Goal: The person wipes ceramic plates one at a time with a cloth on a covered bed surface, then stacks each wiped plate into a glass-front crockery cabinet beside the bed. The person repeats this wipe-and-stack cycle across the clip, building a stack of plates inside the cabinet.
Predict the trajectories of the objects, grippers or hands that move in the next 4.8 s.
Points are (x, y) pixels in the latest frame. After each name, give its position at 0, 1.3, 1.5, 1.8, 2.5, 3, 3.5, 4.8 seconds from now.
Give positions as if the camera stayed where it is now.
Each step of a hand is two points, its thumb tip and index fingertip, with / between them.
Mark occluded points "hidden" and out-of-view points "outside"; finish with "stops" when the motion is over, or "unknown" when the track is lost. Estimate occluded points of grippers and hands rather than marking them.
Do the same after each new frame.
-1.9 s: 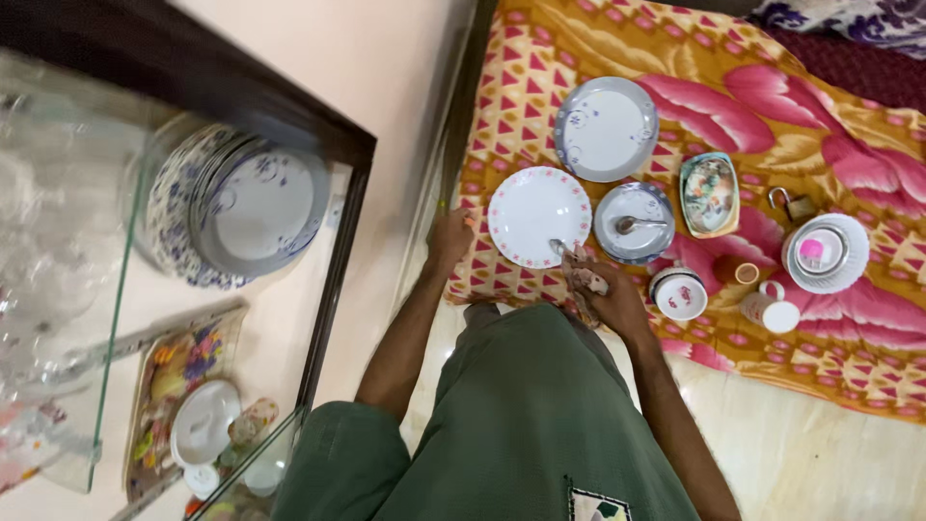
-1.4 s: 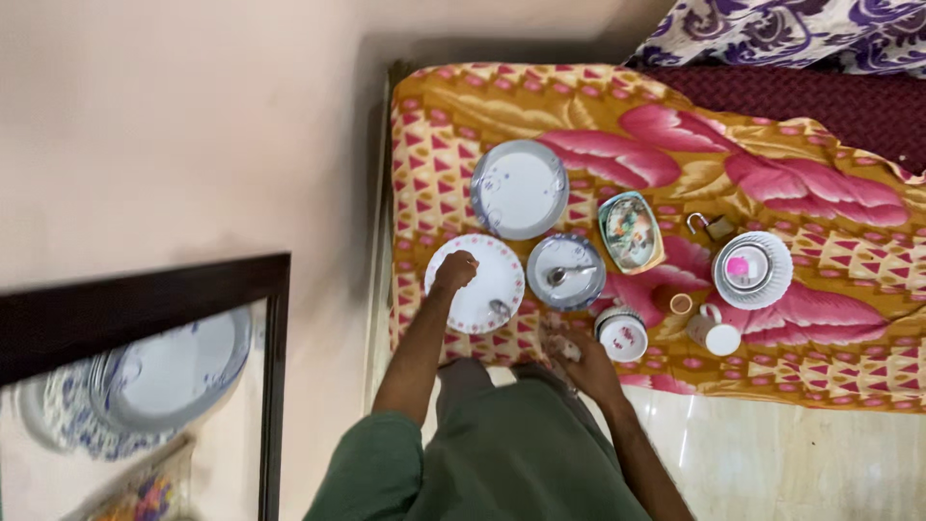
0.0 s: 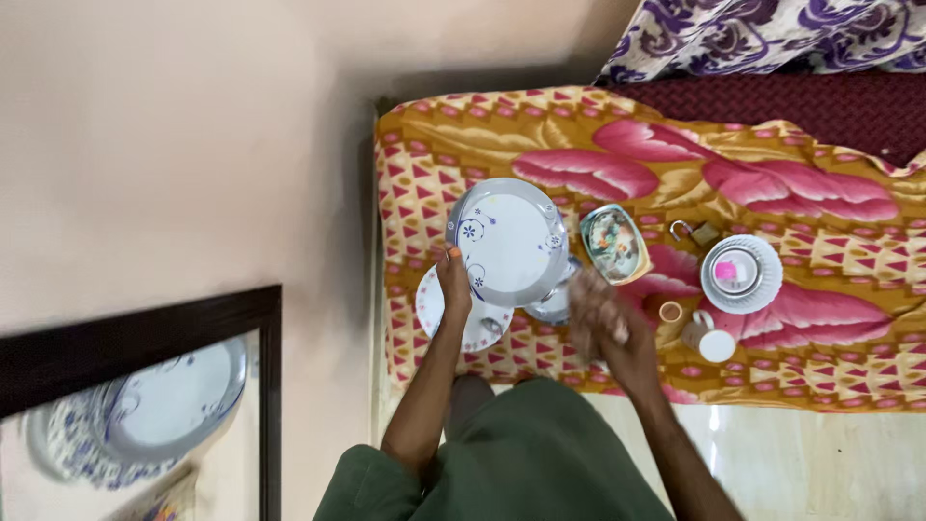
grey-rimmed plate with blue flowers: (508, 242) (462, 310) (475, 334) (516, 372) (430, 362) (441, 410) outside (135, 460)
pinkish-brown patterned cloth: (596, 311) (497, 370) (540, 305) (459, 353) (529, 351) (517, 363) (414, 452) (370, 440)
left hand: (453, 244)/(464, 245) (365, 330)/(390, 329) (400, 335)/(415, 338) (414, 350)/(442, 356) (364, 402)/(387, 384) (369, 442)/(368, 414) (355, 514)/(350, 481) (160, 499)/(124, 489)
right hand: (592, 322)/(600, 297) (519, 420)/(477, 405) (534, 343)/(513, 308) (473, 407)/(427, 362) (513, 331)/(506, 309) (489, 368)/(498, 333) (415, 460)/(372, 453) (358, 458)/(351, 420)

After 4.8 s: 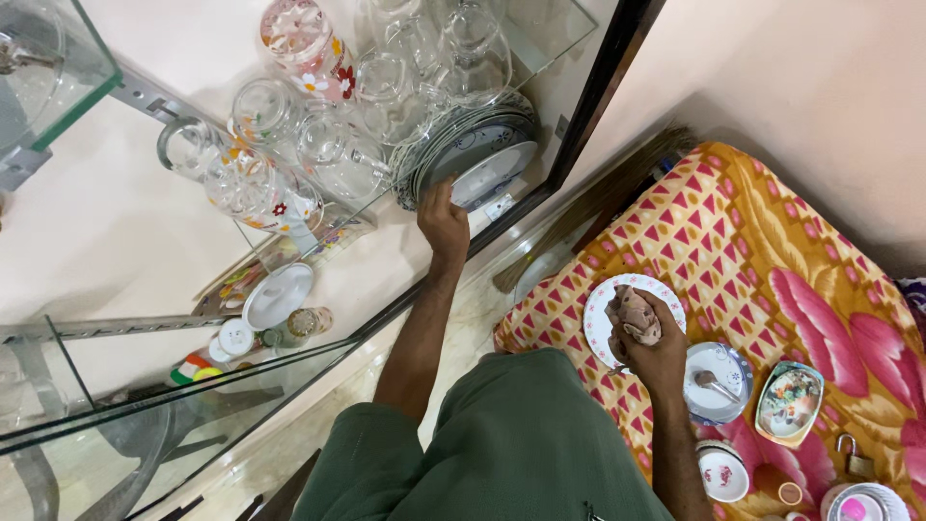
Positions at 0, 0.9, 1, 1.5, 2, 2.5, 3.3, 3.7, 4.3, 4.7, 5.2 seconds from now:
pinkish-brown patterned cloth: (634, 318) (626, 315) (626, 314) (628, 318) (633, 327) (622, 356) (721, 425) (738, 427) (745, 437) (725, 442) (714, 421)
small shiny metal scoop: hidden hidden hidden hidden hidden (631, 356) (631, 356) (631, 356) (633, 345) (670, 344) (771, 309)
left hand: (448, 204)/(454, 175) (465, 183)/(457, 155) (475, 199)/(479, 165) (521, 214)/(513, 197) (519, 215)/(512, 195) (539, 267)/(551, 247) (599, 326)/(595, 323) (616, 330)/(608, 331) (630, 346)/(644, 326) (677, 336)/(679, 336) (684, 335)/(715, 306)
right hand: (611, 320)/(633, 294) (603, 316)/(625, 291) (603, 318)/(625, 292) (607, 325)/(629, 297) (613, 332)/(637, 305) (605, 368)/(620, 336) (702, 428)/(727, 405) (720, 431)/(740, 408) (727, 438)/(749, 421) (710, 442)/(730, 428) (700, 424)/(720, 409)

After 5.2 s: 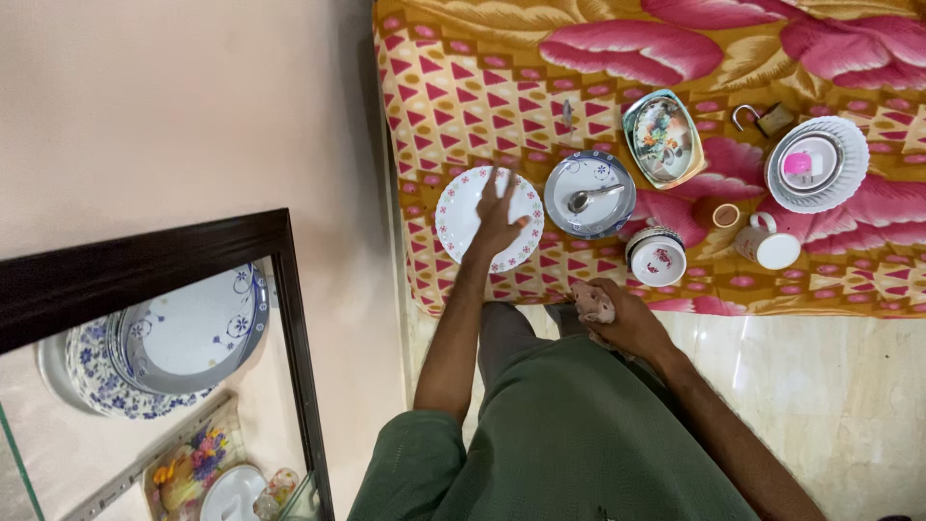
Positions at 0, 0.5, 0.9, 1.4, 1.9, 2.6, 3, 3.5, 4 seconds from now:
white plate with pink flowers: (489, 219) (489, 219) (488, 232) (487, 239) (498, 225) (568, 249) (532, 234) (559, 253) (464, 289)
pinkish-brown patterned cloth: (592, 302) (595, 318) (585, 309) (578, 308) (609, 250) (565, 211) (547, 339) (504, 291) (551, 337)
left hand: (523, 221)/(516, 175) (464, 261)/(456, 270) (460, 260)/(451, 265) (443, 248)/(438, 251) (432, 240)/(439, 239) (483, 269)/(482, 258) (437, 267)/(456, 277) (447, 265)/(465, 292) (381, 327)/(402, 322)
right hand: (581, 323)/(590, 281) (584, 335)/(592, 298) (573, 328)/(582, 289) (567, 328)/(574, 289) (584, 273)/(618, 228) (532, 247)/(544, 197) (541, 375)/(509, 353) (470, 322)/(455, 304) (572, 357)/(554, 351)

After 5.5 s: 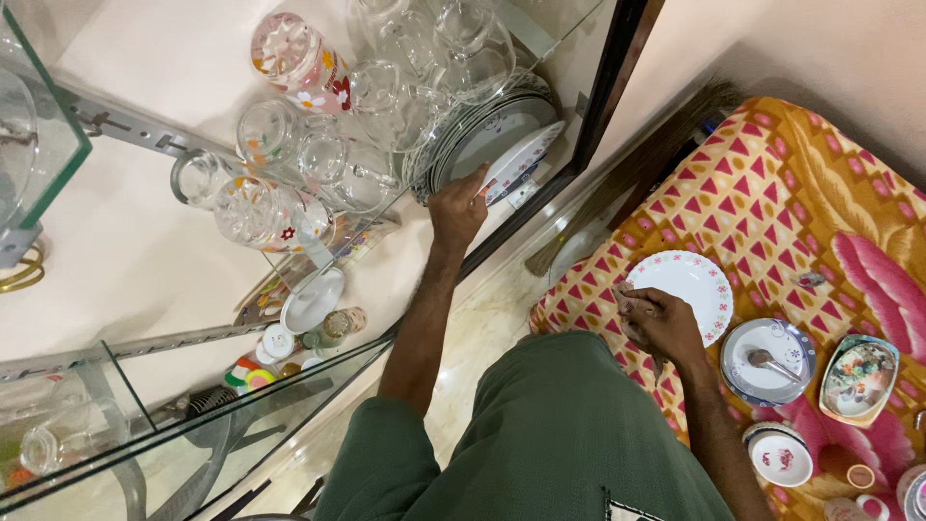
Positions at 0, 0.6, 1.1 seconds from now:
left hand: (475, 185)/(485, 162) (478, 187)/(488, 166) (490, 165)/(483, 145)

